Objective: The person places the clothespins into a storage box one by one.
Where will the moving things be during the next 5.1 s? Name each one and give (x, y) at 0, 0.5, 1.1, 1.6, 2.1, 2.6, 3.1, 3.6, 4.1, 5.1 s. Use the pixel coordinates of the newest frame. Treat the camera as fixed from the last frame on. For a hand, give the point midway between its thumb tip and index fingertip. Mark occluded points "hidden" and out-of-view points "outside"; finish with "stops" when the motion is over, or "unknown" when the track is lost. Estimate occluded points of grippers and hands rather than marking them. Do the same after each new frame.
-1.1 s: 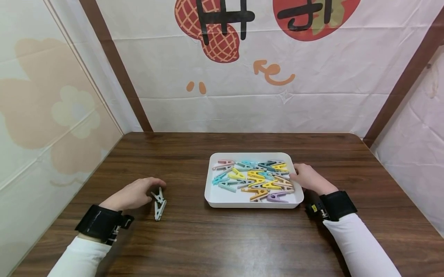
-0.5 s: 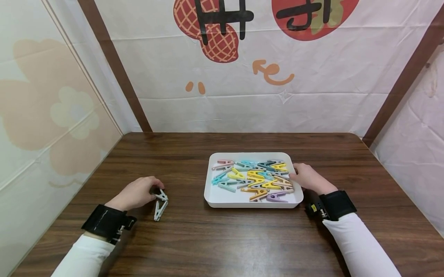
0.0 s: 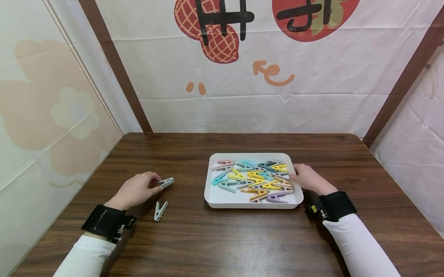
light gray clothespin: (166, 183) (191, 173) (217, 180) (223, 193) stops
light gray clothespin: (160, 212) (160, 212) (160, 212) (160, 212) (160, 212) (160, 212) (160, 212) (160, 212) (160, 212) (164, 199)
left hand: (154, 185) (178, 177) (203, 182) (210, 192) (207, 193) (205, 193) (202, 184) (162, 187) (154, 201) (156, 200)

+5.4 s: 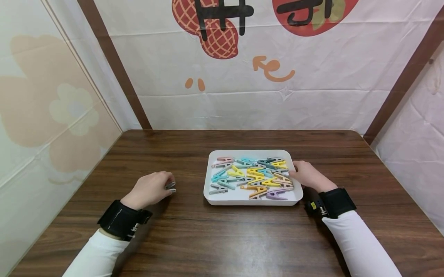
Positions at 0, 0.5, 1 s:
light gray clothespin: (171, 187) (193, 176) (221, 175)
left hand: (164, 189) (186, 177) (213, 181)

